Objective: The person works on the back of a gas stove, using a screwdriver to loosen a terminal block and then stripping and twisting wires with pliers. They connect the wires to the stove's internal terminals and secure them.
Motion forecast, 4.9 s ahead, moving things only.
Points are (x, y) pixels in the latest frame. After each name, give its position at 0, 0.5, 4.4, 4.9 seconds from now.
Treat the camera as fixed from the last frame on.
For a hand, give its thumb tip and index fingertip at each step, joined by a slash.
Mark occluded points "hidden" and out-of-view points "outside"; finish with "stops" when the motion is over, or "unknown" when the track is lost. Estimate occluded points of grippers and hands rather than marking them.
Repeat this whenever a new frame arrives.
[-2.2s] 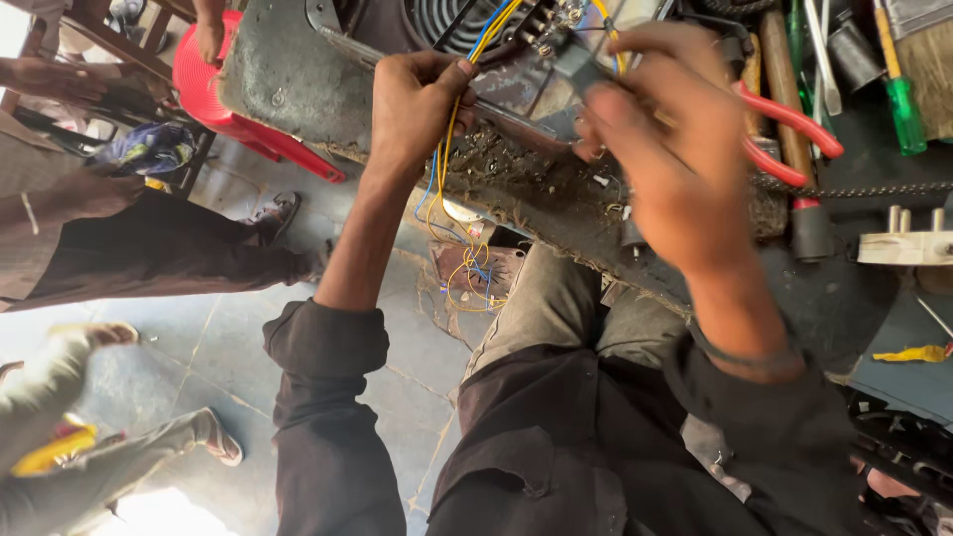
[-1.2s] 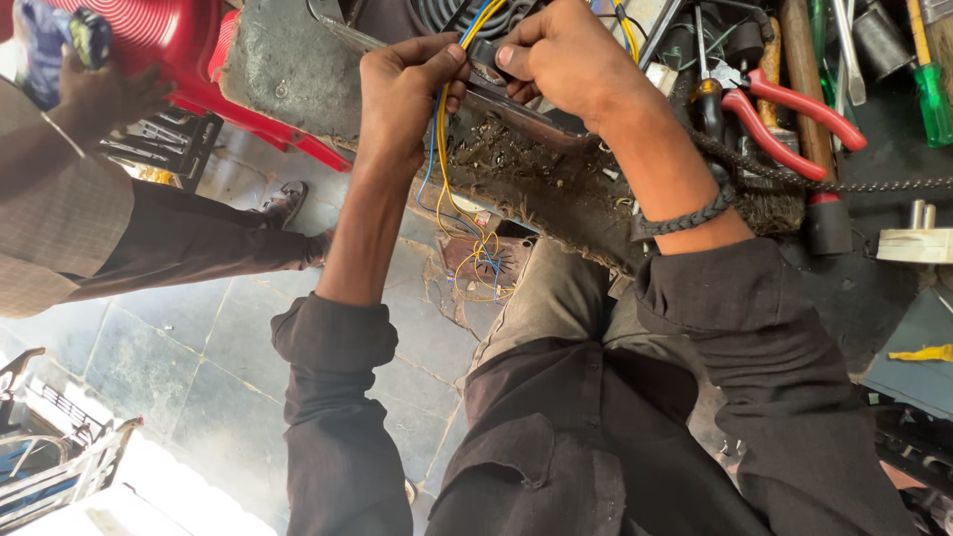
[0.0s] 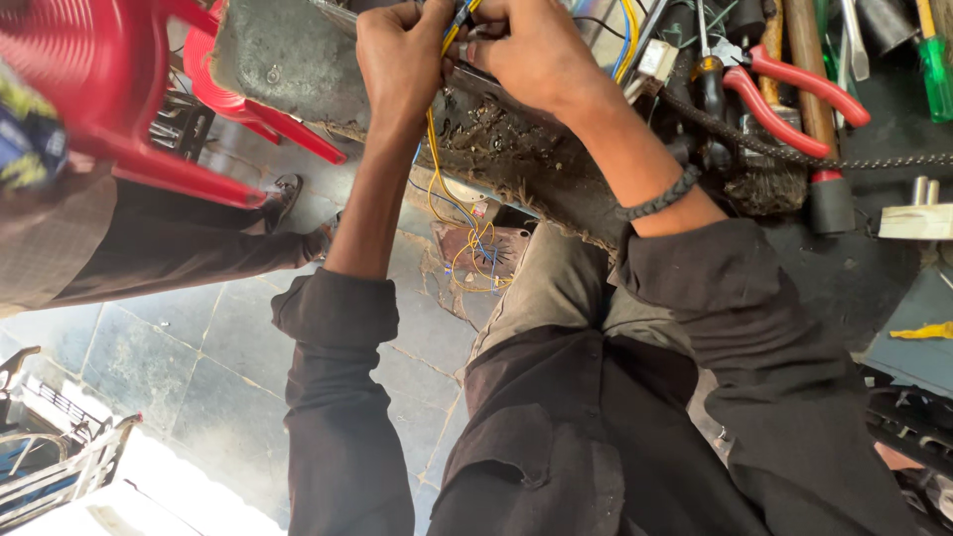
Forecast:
yellow and blue wire bundle: (445, 45) (446, 46) (428, 114) (389, 129)
left hand: outside/(455, 39) (462, 20)/(452, 49) unknown
right hand: (466, 48)/(473, 33) (476, 35)/(490, 38) (447, 66)/(460, 78) (537, 107)/(549, 38)

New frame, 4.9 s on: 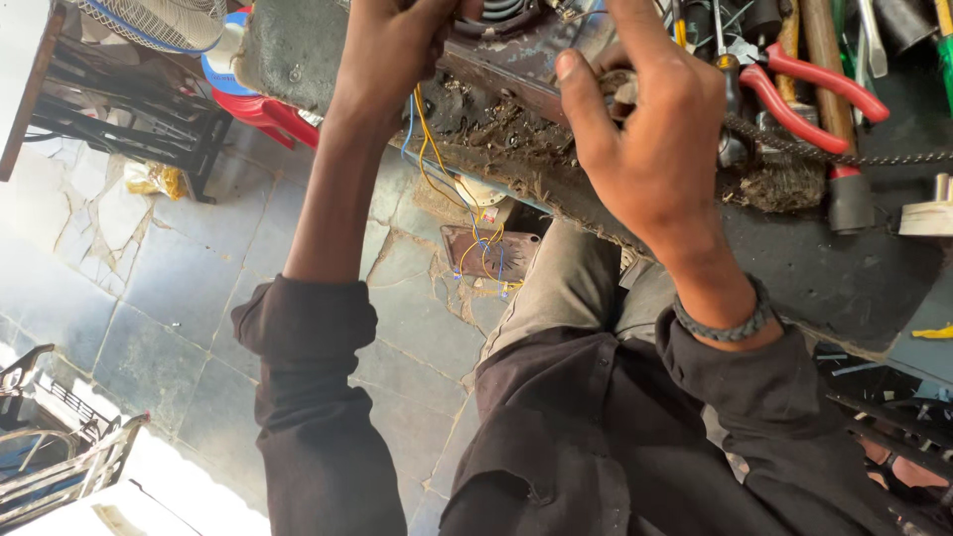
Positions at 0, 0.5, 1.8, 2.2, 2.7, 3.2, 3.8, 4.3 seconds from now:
yellow and blue wire bundle: (415, 101) (485, 214) (478, 126) (500, 118) (535, 134) (530, 121) (535, 133) (533, 131)
left hand: outside/(461, 27) (488, 36)/outside (460, 82)/(516, 100) (499, 153)/(501, 140) (520, 224)/(517, 211) (534, 269)/(530, 256) (516, 312)/(513, 300) (524, 258)/(506, 206)
right hand: (569, 68)/outside (550, 24)/(548, 37) (473, 233)/(468, 245) (505, 225)/(504, 226) (532, 168)/(522, 175) (527, 123)/(522, 133) (536, 89)/(528, 107) (549, 93)/(531, 107)

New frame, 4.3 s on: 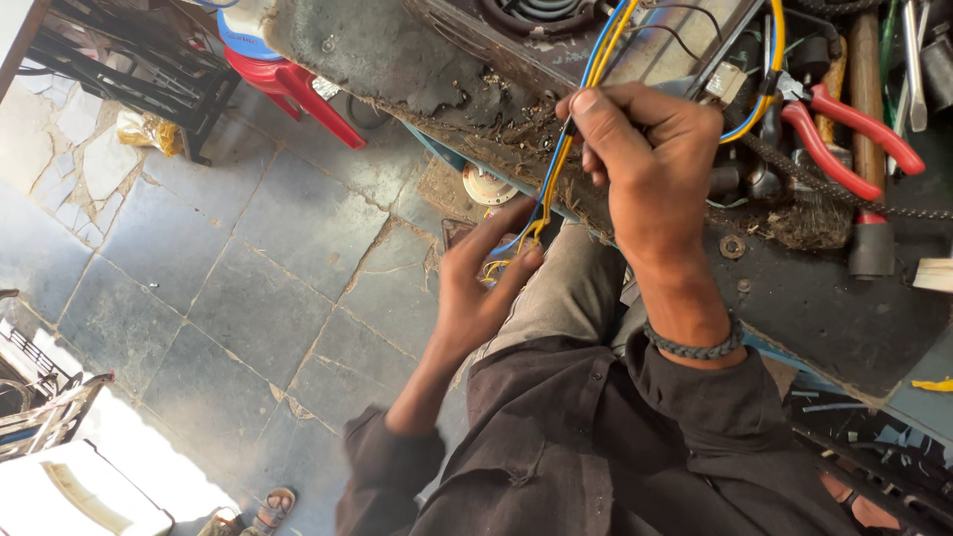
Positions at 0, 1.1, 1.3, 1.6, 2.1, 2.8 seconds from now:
yellow and blue wire bundle: (567, 131) (575, 118) (599, 115) (607, 87) (592, 59) (647, 84)
left hand: (540, 257)/(525, 204) (528, 194)/(533, 183) (541, 189)/(546, 176) (547, 162)/(552, 151) (532, 143)/(539, 122) (569, 140)/(555, 92)
right hand: (588, 94)/(568, 107) (766, 499)/(717, 405) outside/(760, 446) outside/(789, 488) (790, 486)/(777, 440) (633, 119)/(654, 83)

